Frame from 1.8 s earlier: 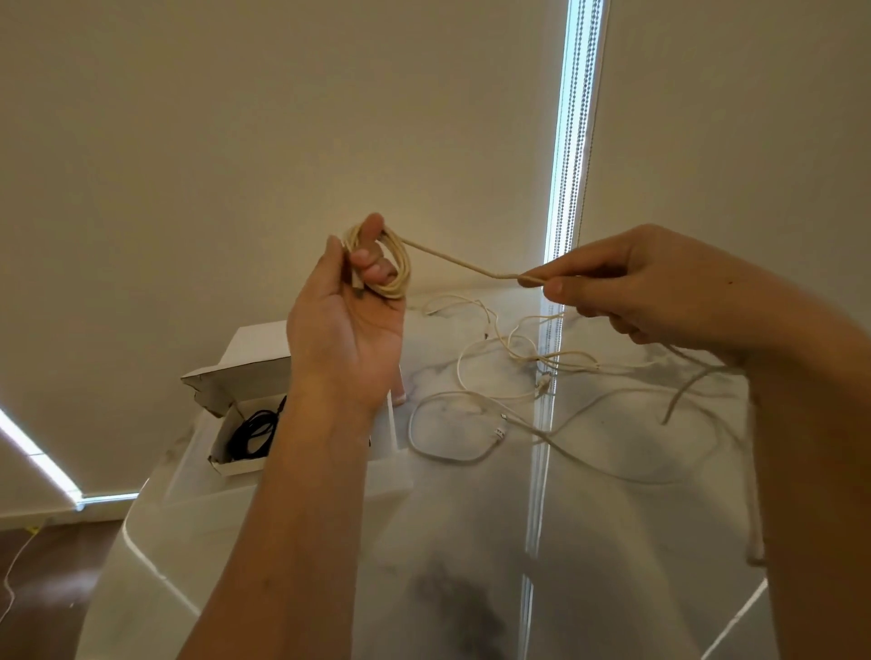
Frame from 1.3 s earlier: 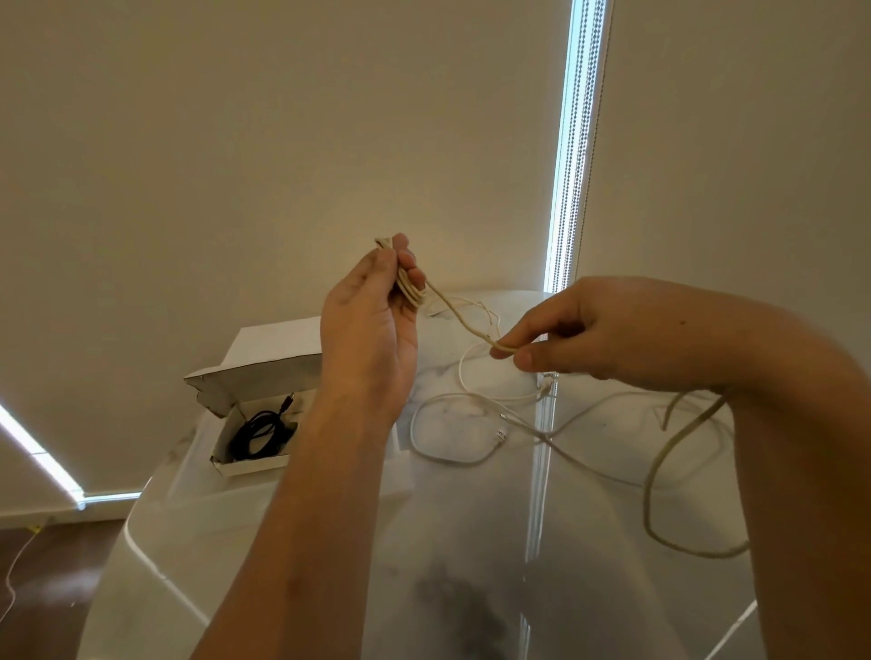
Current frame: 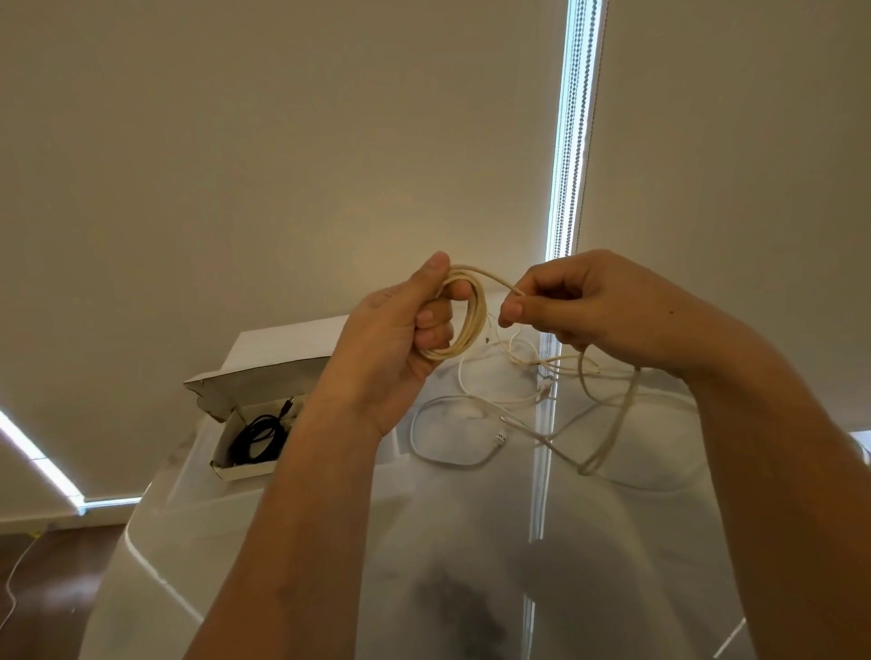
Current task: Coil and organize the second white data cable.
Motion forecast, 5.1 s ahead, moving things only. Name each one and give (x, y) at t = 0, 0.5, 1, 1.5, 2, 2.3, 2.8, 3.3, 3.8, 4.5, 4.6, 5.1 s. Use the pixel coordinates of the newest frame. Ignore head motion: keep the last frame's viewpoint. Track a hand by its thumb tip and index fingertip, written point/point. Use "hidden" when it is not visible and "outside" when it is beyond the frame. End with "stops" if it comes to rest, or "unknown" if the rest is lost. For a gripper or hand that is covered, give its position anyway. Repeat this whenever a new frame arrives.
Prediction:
cream-white USB cable: (463, 313) (398, 273) (420, 283) (485, 310) (466, 312) (456, 306) (451, 305) (424, 300) (391, 293) (420, 300) (422, 301) (400, 289)
left hand: (441, 259)/(469, 295) (358, 250)/(402, 240) (403, 263)/(435, 264) (461, 298)/(476, 336) (451, 262)/(473, 301) (434, 257)/(460, 289) (430, 256)/(457, 288) (396, 255)/(429, 280) (358, 251)/(397, 266) (383, 263)/(409, 277) (383, 269)/(416, 274) (378, 265)/(410, 267)
right hand: (505, 301)/(502, 321) (490, 334)/(473, 346) (477, 405)/(462, 407) (515, 284)/(515, 297) (506, 327)/(503, 322) (503, 313)/(484, 307) (493, 308)/(472, 314) (491, 318)/(499, 295) (505, 376)/(492, 351) (505, 308)/(498, 326) (497, 331)/(486, 347) (482, 408)/(453, 415)

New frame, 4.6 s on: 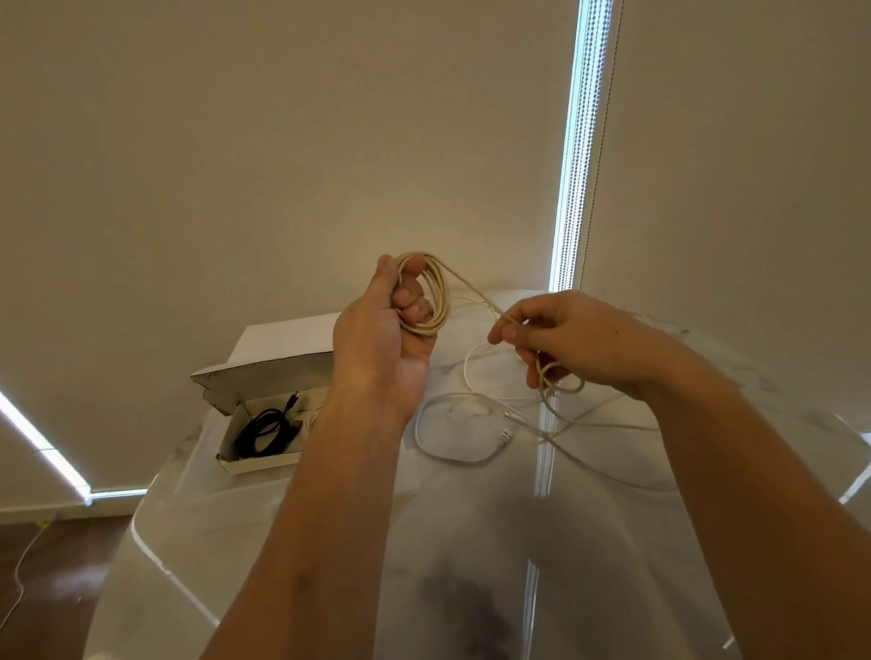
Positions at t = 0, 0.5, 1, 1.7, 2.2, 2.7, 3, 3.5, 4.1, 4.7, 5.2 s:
cream-white USB cable: (430, 295) (408, 283) (481, 295) (487, 351) (443, 284) (416, 273) (485, 305) (489, 313) (401, 284) (366, 293) (423, 301)
left hand: (392, 263)/(425, 268) (387, 259)/(419, 261) (466, 297)/(481, 324) (467, 326)/(511, 354) (417, 264)/(455, 253) (406, 266)/(427, 253) (467, 296)/(506, 293) (473, 280)/(509, 298) (379, 265)/(401, 253) (357, 275)/(363, 271) (416, 293)/(433, 286)
right hand: (506, 327)/(494, 343) (491, 404)/(461, 411) (530, 316)/(523, 350) (575, 268)/(563, 264) (505, 310)/(488, 313) (482, 323)/(468, 348) (512, 255)/(498, 281) (511, 255)/(493, 259) (484, 330)/(463, 321) (499, 344)/(466, 356) (467, 341)/(462, 353)

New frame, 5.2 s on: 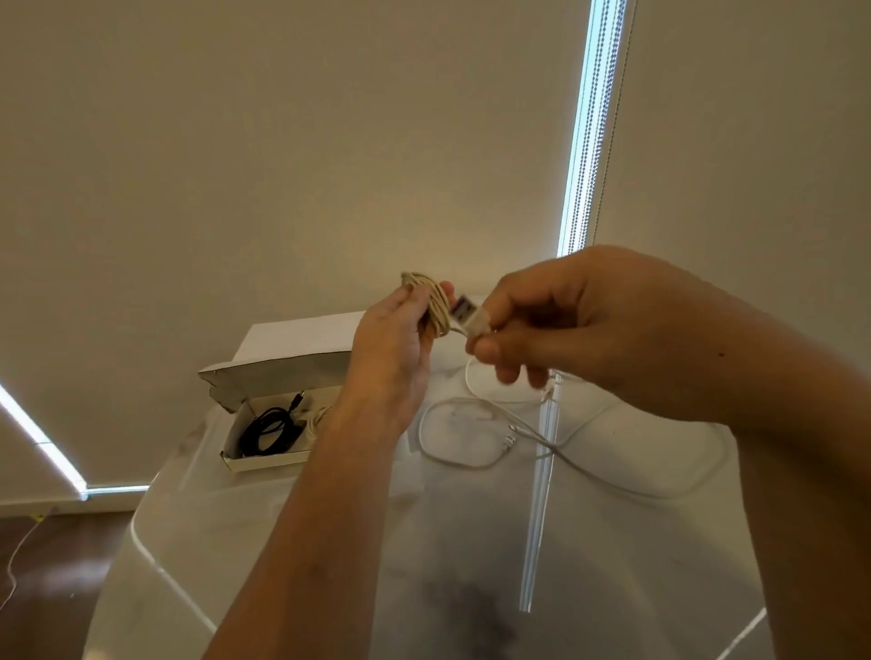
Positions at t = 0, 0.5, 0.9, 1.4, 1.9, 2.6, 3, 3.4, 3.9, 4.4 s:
cream-white USB cable: (434, 305) (519, 358) (539, 359) (525, 327) (513, 318) (498, 326) (490, 326) (482, 315) (489, 336) (479, 328)
left hand: (426, 296)/(442, 289) (505, 335)/(546, 349) (530, 318)/(563, 354) (501, 291)/(539, 317) (483, 286)/(518, 295) (466, 291)/(502, 304) (460, 291)/(490, 304) (453, 277)/(487, 306) (469, 294)/(489, 325) (466, 290)/(458, 301)
right hand: (481, 345)/(476, 357) (552, 228)/(546, 232) (560, 259)/(559, 253) (531, 295)/(519, 290) (539, 275)/(525, 282) (510, 295)/(491, 306) (486, 341)/(479, 305) (496, 302)/(492, 270) (520, 279)/(510, 285) (567, 248)/(556, 256)

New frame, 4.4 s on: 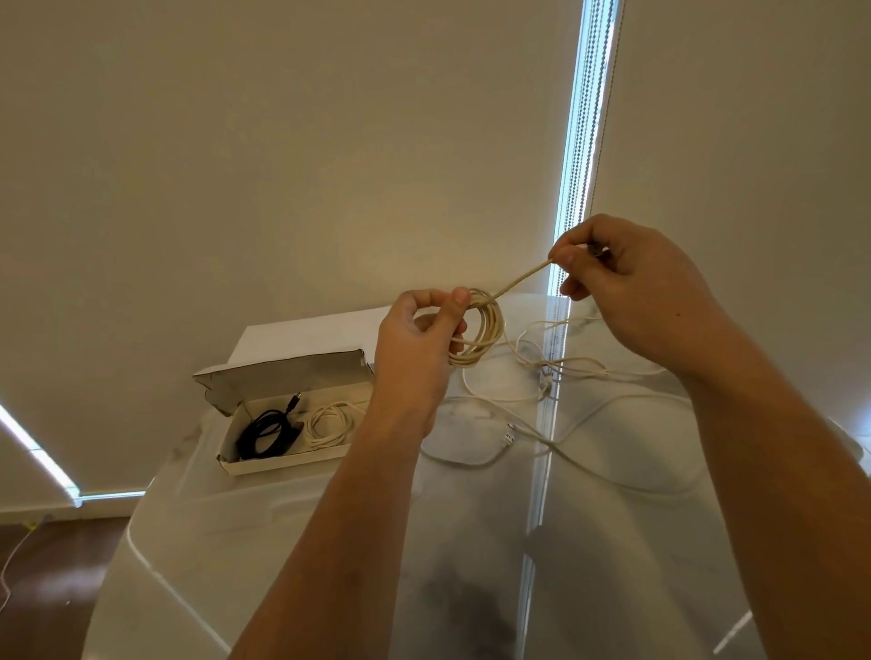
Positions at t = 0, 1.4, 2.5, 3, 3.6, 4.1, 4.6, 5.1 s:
cream-white USB cable: (476, 327) (476, 312) (472, 325) (470, 320) (449, 315) (427, 324) (426, 317) (394, 368)
left hand: (462, 288)/(455, 300) (446, 287)/(452, 280) (446, 295)/(455, 289) (448, 290)/(451, 289) (424, 294)/(423, 290) (395, 297)/(409, 286) (396, 292)/(408, 280) (368, 336)/(379, 337)
right hand: (564, 244)/(553, 253) (478, 318)/(472, 317) (462, 310)/(451, 322) (453, 336)/(457, 323) (460, 319)/(470, 298) (441, 339)/(445, 333) (454, 330)/(447, 325) (428, 373)/(418, 375)

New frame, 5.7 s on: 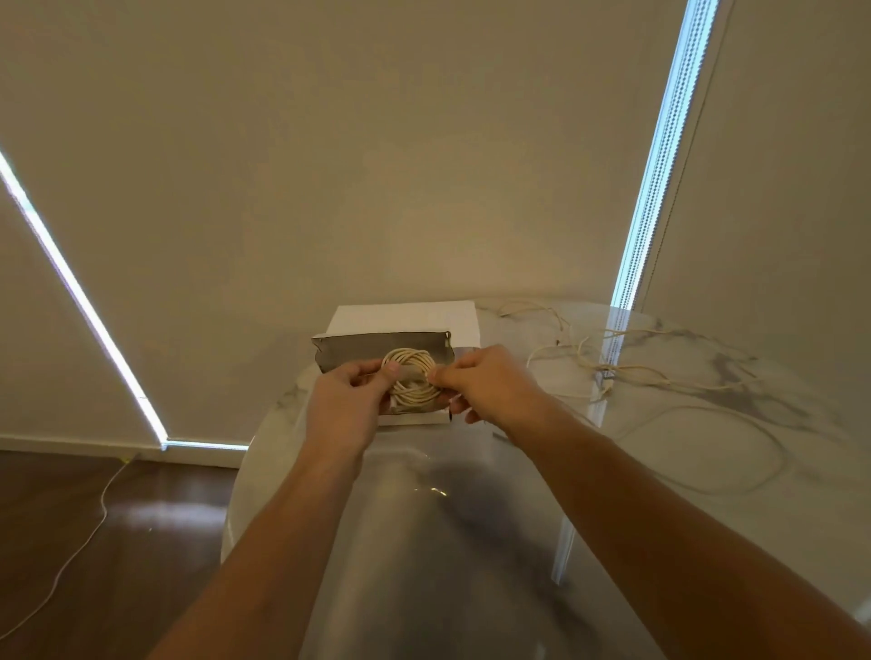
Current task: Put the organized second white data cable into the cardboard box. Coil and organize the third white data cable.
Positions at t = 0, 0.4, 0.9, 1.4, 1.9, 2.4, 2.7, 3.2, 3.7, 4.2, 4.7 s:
cream-white USB cable: (411, 378) (404, 381) (410, 390) (412, 389) (411, 390) (417, 387) (429, 385) stops
white data cable: (626, 435) (626, 435) (626, 435) (626, 435) (626, 435) (626, 435) (626, 435) (626, 435) (592, 409) (583, 388) (615, 391)
left hand: (403, 359)/(402, 365) (399, 366)/(379, 371) (394, 374)/(388, 381) (381, 377)/(389, 385) (385, 383)/(390, 388) (393, 369)/(395, 378) (429, 367)/(425, 376) (553, 395)/(544, 401) (558, 396)/(554, 418) (579, 364)/(594, 402) (610, 383)/(619, 393)
right hand: (432, 369)/(436, 384) (429, 363)/(438, 384) (437, 383)/(428, 386) (439, 385)/(437, 384) (440, 388)/(432, 390) (441, 384)/(428, 385) (451, 372)/(448, 379) (571, 413)/(573, 395) (590, 405)/(589, 406) (590, 396)/(575, 378) (619, 381)/(607, 376)

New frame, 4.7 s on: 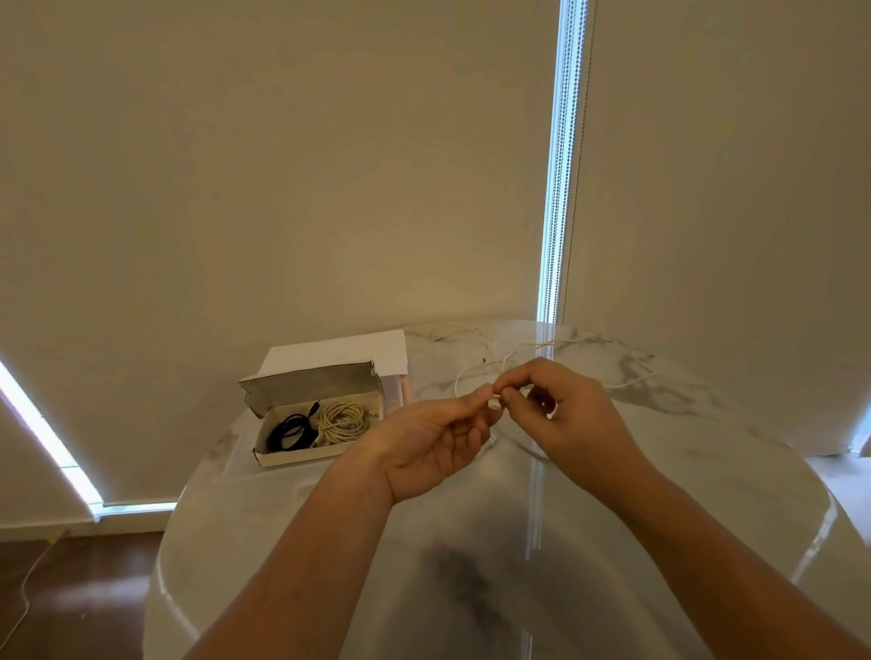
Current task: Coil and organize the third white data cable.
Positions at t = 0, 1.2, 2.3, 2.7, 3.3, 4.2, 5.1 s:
white data cable: (497, 403) (463, 362) (480, 333) (456, 300) (432, 321) (495, 361) (491, 315)
left hand: (496, 396)/(508, 403) (423, 318)/(434, 299) (453, 332)/(488, 336) (419, 294)/(439, 284) (407, 296)/(424, 282) (481, 346)/(474, 378) (444, 296)/(449, 332)
right hand: (507, 393)/(496, 389) (475, 390)/(467, 369) (496, 310)/(493, 322) (481, 325)/(463, 315) (465, 406)/(446, 345) (500, 373)/(509, 362) (544, 321)/(520, 325)

